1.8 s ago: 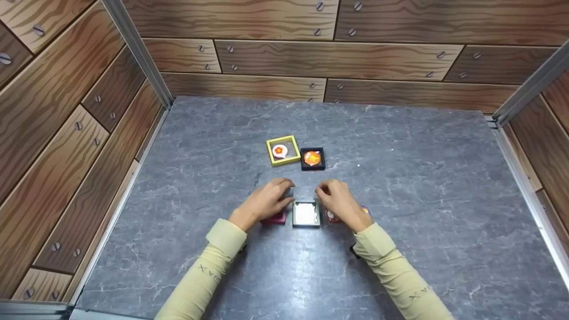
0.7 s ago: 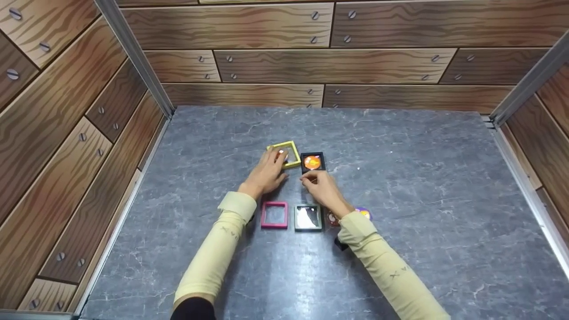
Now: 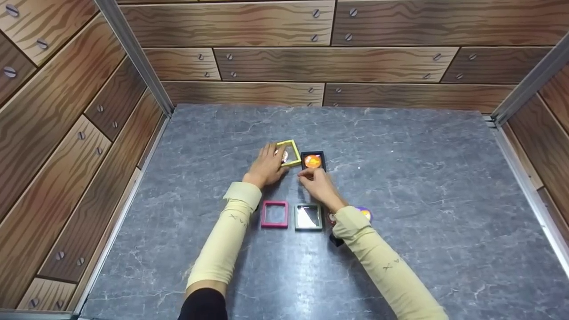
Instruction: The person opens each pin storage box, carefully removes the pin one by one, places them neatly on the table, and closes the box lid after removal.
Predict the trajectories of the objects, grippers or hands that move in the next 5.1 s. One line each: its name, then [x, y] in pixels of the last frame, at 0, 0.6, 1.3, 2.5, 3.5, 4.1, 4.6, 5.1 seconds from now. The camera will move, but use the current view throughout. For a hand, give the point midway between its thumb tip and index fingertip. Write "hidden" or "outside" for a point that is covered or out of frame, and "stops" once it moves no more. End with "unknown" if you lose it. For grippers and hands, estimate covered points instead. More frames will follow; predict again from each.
yellow pin storage box: [284, 154] [285, 155] [282, 160] [283, 171] [286, 189] [296, 199] [302, 204] [306, 209]
white pin with red flower: [283, 156] [283, 157] [279, 163] [278, 174] [281, 190] [290, 202] [298, 205] [301, 212]
left hand: [295, 160] [297, 160] [291, 166] [292, 178] [299, 193] [306, 205] [312, 208] [315, 213]
right hand: [307, 181] [303, 183] [304, 181] [305, 180] [309, 195] [312, 194] [315, 198] [321, 201]

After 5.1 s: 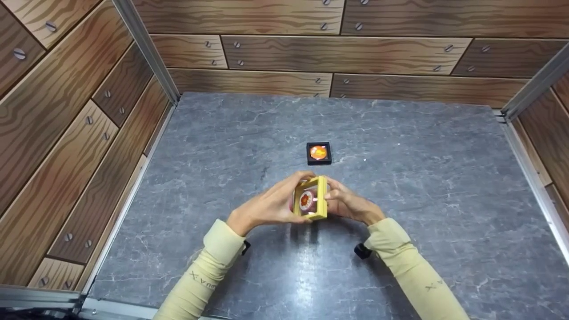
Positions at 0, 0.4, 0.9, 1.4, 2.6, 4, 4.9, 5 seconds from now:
yellow pin storage box: [311, 198] [311, 201] [303, 206] [291, 215] [278, 238] [269, 240] stops
white pin with red flower: [306, 201] [304, 203] [296, 208] [285, 215] [274, 238] [268, 239] stops
left hand: [320, 203] [315, 205] [307, 208] [295, 217] [274, 231] [260, 235] stops
right hand: [326, 191] [323, 195] [321, 200] [315, 209] [301, 242] [295, 244] [273, 242] [274, 244]

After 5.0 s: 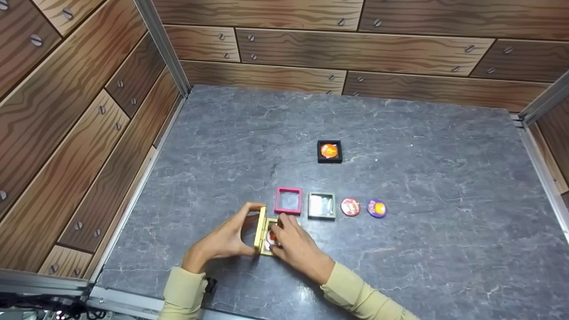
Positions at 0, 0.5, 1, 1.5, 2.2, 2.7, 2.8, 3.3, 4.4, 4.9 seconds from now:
white pin with red flower: [275, 236] [277, 238] [290, 239] [305, 241] [327, 244] [341, 243] [343, 243] [348, 243] stops
right hand: [282, 241] [282, 242] [295, 241] [310, 244] [331, 246] [344, 246] [346, 246] [351, 247] [346, 239] [318, 230]

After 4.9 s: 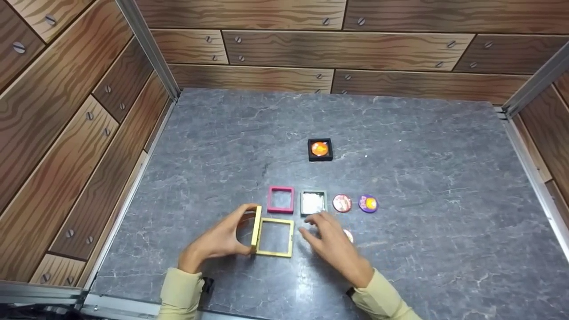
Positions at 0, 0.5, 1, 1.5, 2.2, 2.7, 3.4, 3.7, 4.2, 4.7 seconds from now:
left hand: [266, 232] [268, 232] [273, 233] [279, 233] [288, 235] stops
right hand: [310, 227] [275, 220] [272, 222] [281, 224] [293, 229] [298, 234] [299, 234] [299, 235] [299, 235] [302, 230]

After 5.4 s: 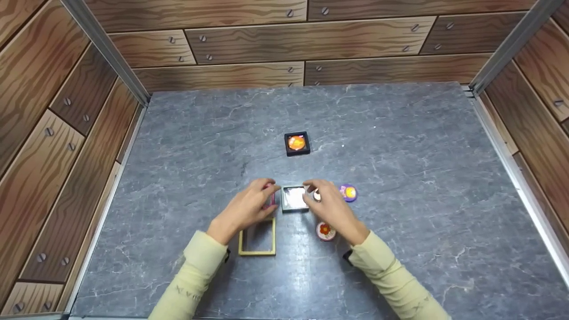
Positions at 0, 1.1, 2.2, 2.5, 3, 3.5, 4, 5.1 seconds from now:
black pin storage box: [297, 143] [297, 143] [299, 144] [301, 147] [302, 152] [301, 158] [301, 164] [310, 182]
orange round pin: [296, 142] [296, 142] [300, 145] [300, 149] [301, 152] [299, 158] [299, 165] [307, 183]
left hand: [287, 199] [310, 152] [313, 147] [312, 153] [313, 159] [312, 165] [311, 171] [319, 187]
right hand: [312, 194] [322, 165] [319, 159] [318, 159] [320, 159] [318, 162] [319, 166] [321, 176]

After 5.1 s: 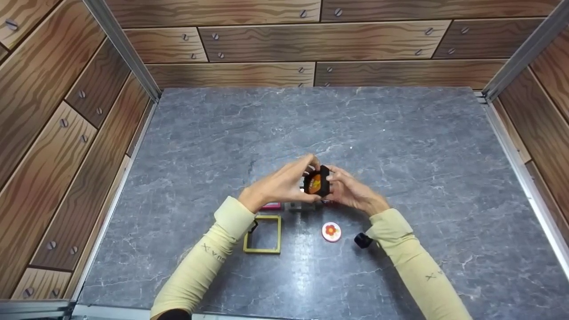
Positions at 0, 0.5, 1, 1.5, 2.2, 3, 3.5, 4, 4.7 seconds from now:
black pin storage box: [317, 182] [318, 184] [314, 188] [309, 199] [301, 224] [299, 232] stops
orange round pin: [315, 183] [314, 185] [313, 188] [308, 200] [302, 222] [299, 230] stops
left hand: [326, 188] [326, 185] [321, 186] [316, 196] [297, 219] [295, 230] stops
right hand: [328, 177] [331, 181] [332, 187] [324, 206] [320, 229] [319, 236] [318, 236] [306, 237] [299, 235]

